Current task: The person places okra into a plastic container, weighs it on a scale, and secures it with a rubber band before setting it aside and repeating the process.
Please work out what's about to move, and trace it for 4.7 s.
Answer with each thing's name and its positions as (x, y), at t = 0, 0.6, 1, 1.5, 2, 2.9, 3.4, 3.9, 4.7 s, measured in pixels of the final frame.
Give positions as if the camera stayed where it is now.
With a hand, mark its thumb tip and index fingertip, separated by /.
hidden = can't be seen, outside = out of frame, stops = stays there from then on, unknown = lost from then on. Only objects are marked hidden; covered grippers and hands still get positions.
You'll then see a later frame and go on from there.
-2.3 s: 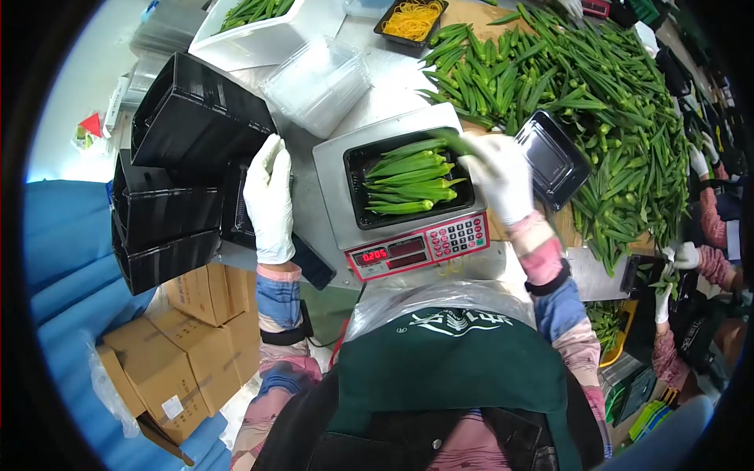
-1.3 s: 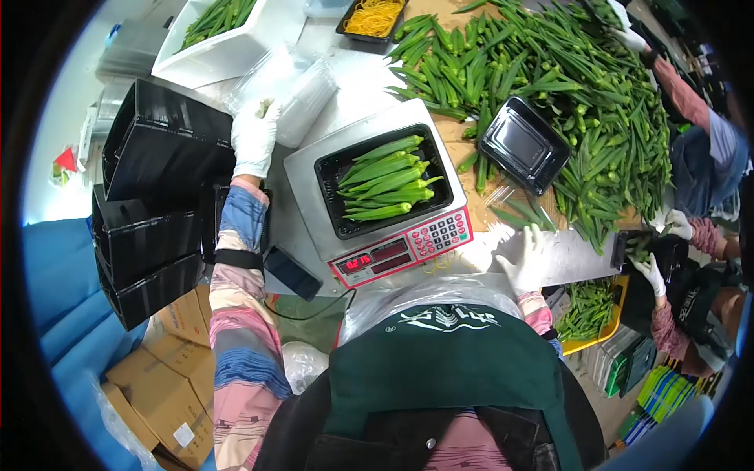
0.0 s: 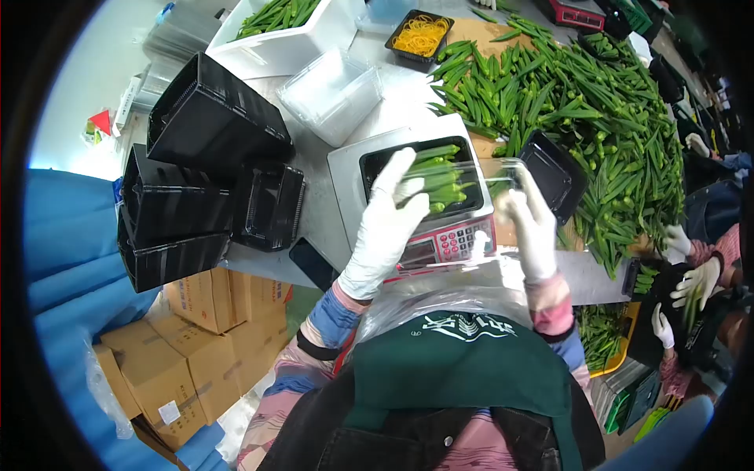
black tray of okra: (426, 183) (426, 183) (426, 183) (418, 181) (418, 178) (420, 180) (437, 203) (371, 162) (499, 216)
clear plastic lid: (454, 186) (418, 175) (418, 176) (417, 178) (417, 175) (420, 177) (438, 199) (373, 160) (505, 215)
left hand: (422, 198)/(406, 157) (369, 163)/(366, 140) (372, 164)/(368, 142) (367, 221)/(369, 213) (370, 226)/(372, 212) (352, 161)/(363, 159) (372, 171)/(388, 170) (344, 192)/(347, 188) (461, 224)/(472, 200)
right hand: (512, 197)/(517, 170) (463, 155)/(464, 130) (460, 155)/(460, 135) (482, 197)/(476, 190) (482, 197)/(474, 189) (462, 132)/(457, 140) (483, 145)/(467, 150) (500, 268)/(506, 260) (515, 211)/(503, 199)

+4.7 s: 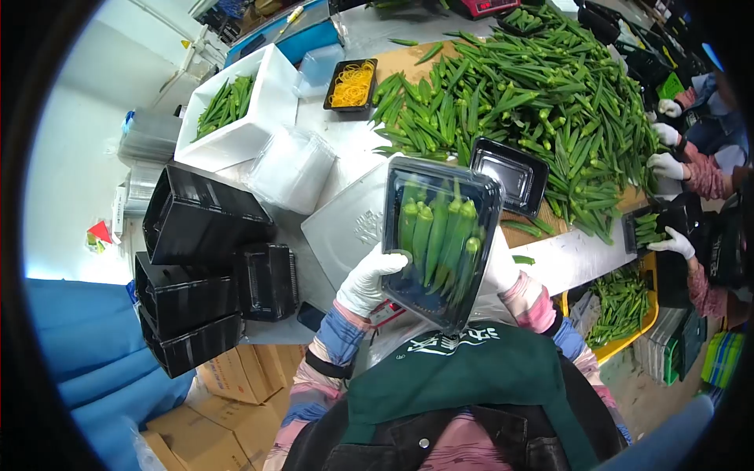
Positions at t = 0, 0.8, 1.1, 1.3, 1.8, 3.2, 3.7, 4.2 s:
black tray of okra: (438, 241) (446, 271) (418, 199) (422, 165) (426, 145) (419, 62) (414, 53) (414, 53)
clear plastic lid: (438, 240) (448, 271) (420, 200) (424, 166) (429, 149) (420, 61) (414, 51) (414, 51)
yellow rubber band: hidden (432, 271) (412, 213) (420, 169) (425, 155) hidden hidden hidden
empty black tray: (510, 177) (510, 177) (510, 177) (510, 177) (510, 177) (510, 177) (493, 167) (510, 170)
left hand: (404, 261)/(417, 233) (413, 263)/(422, 242) (393, 213)/(390, 193) (394, 169)/(390, 158) (378, 134)/(371, 116) (278, 178)/(273, 169) (284, 178)/(281, 182) (381, 194)/(373, 167)
right hand: (463, 228)/(450, 221) (504, 351)/(493, 321) (489, 211)/(484, 178) (438, 196)/(435, 176) (440, 176)/(446, 145) (426, 53)/(432, 63) (506, 164)/(515, 142) (532, 203)/(532, 202)

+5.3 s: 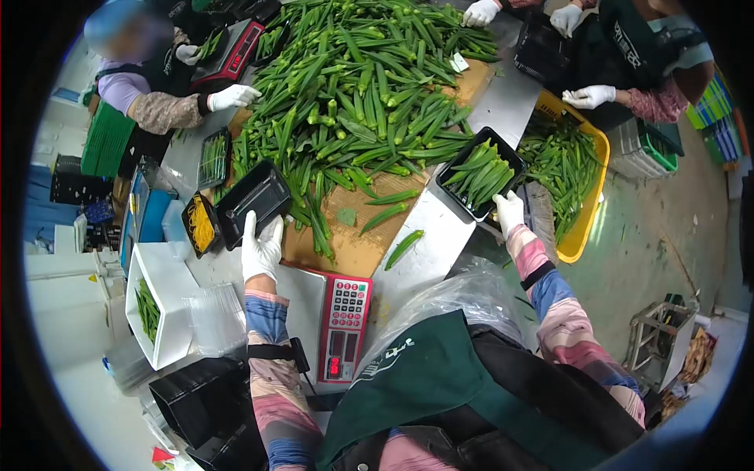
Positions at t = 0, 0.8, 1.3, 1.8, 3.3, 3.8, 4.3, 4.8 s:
empty black tray: (252, 204) (269, 210) stops
black tray of okra: (481, 174) (301, 289) (281, 328) stops
okra pod: hidden hidden hidden (260, 319) (274, 276) (272, 294) (281, 291) (282, 290)
left hand: (250, 214)/(264, 211) (273, 318)/(268, 303) (234, 373)/(228, 364) (251, 380)/(242, 373) (228, 348)/(226, 347) (281, 342)/(259, 328) (280, 333)/(252, 319) (283, 338)/(250, 323)
right hand: (494, 193)/(493, 189) (336, 251)/(338, 221) (291, 296)/(283, 291) (266, 317)/(266, 314) (281, 275)/(280, 272) (292, 313)/(288, 305) (294, 308)/(287, 304) (296, 308)/(288, 304)

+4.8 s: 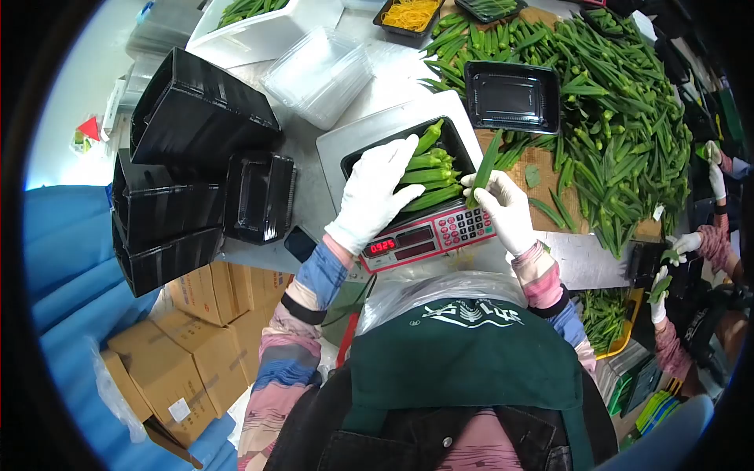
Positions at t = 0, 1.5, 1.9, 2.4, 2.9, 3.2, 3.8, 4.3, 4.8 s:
okra pod: (485, 166) (482, 163) (499, 167) (498, 168) (496, 170) (522, 172) (450, 159) hidden hidden
left hand: (417, 189)/(417, 139) (418, 160)/(433, 155) (407, 204)/(432, 189) (394, 183)/(398, 182) (381, 188)/(376, 179) (258, 167)/(263, 162) (262, 159)/(264, 150) (239, 167)/(244, 158) (275, 165)/(278, 155)
right hand: (475, 191)/(469, 178) (474, 188)/(469, 177) (488, 193)/(484, 182) (487, 196)/(484, 187) (489, 197)/(484, 185) (513, 190)/(510, 169) (451, 177)/(447, 146) (484, 165)/(483, 145) (478, 178)/(475, 162)

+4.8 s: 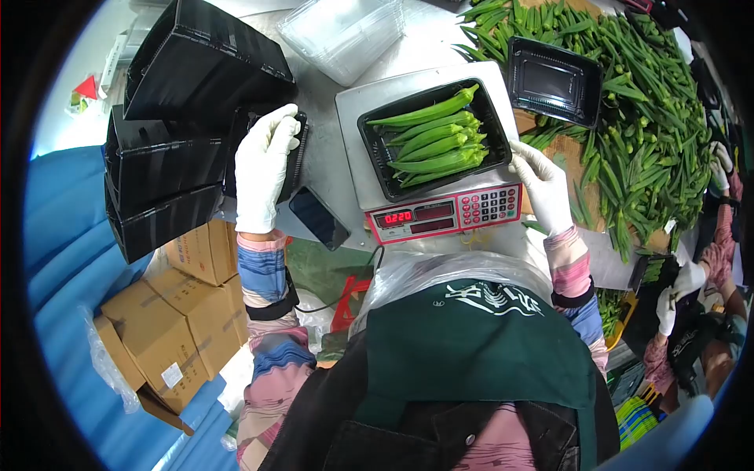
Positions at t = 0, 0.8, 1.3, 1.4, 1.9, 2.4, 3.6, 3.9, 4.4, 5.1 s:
clear plastic lid: (342, 29) (340, 12) (358, 20) (355, 22) (358, 14) (483, 179) (432, 136) (435, 137) (435, 135) (444, 142)
left hand: (290, 121)/(293, 110) (333, 29)/(329, 25) (342, 30)/(341, 35) (339, 32)/(339, 36) (322, 12)/(322, 6) (453, 169)/(452, 167) (387, 124)/(366, 97) (381, 145)/(337, 113) (382, 196)/(384, 184) (360, 123)/(369, 117)
right hand: (513, 161)/(511, 143) (540, 119)/(542, 102) (545, 157)/(544, 144) (543, 161)/(542, 147) (566, 174)/(566, 162) (529, 193)/(551, 127) (473, 91)/(470, 74) (492, 110)/(494, 90) (509, 159)/(501, 152) (505, 92)/(496, 93)

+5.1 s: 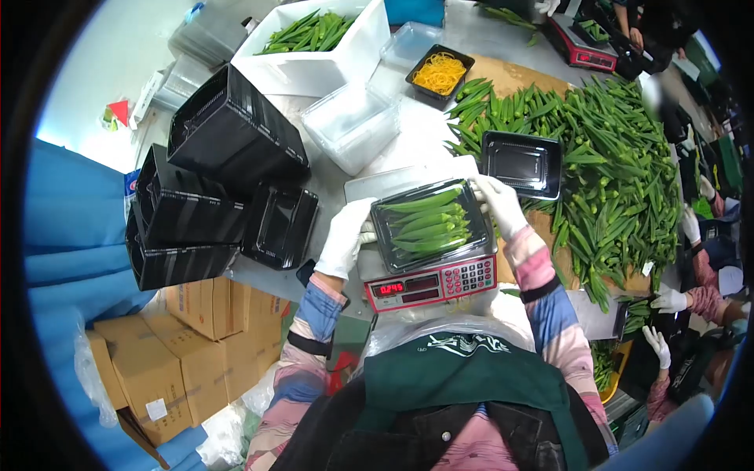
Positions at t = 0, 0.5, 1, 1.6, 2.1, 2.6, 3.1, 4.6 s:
black tray of okra: (429, 225) (451, 241) (444, 286) (410, 244) (493, 292) (489, 292) (515, 334) (550, 70)
clear plastic lid: (429, 224) (453, 239) (449, 286) (415, 246) (497, 294) (491, 295) (518, 334) (551, 69)
yellow rubber band: hidden hidden hidden (487, 302) (500, 304) (521, 306) (559, 310) hidden
left hand: (364, 207)/(371, 203) (378, 224)/(394, 224) (418, 288)/(422, 259) (375, 258)/(392, 252) (455, 309)/(471, 278) (433, 306)/(472, 297) (504, 326)/(513, 272) (511, 77)/(494, 62)
right hand: (475, 181)/(469, 182) (491, 192)/(484, 202) (503, 244)/(496, 247) (488, 304)/(488, 306) (511, 275)/(506, 262) (529, 257)/(521, 267) (592, 320)/(588, 279) (549, 249)/(547, 240)

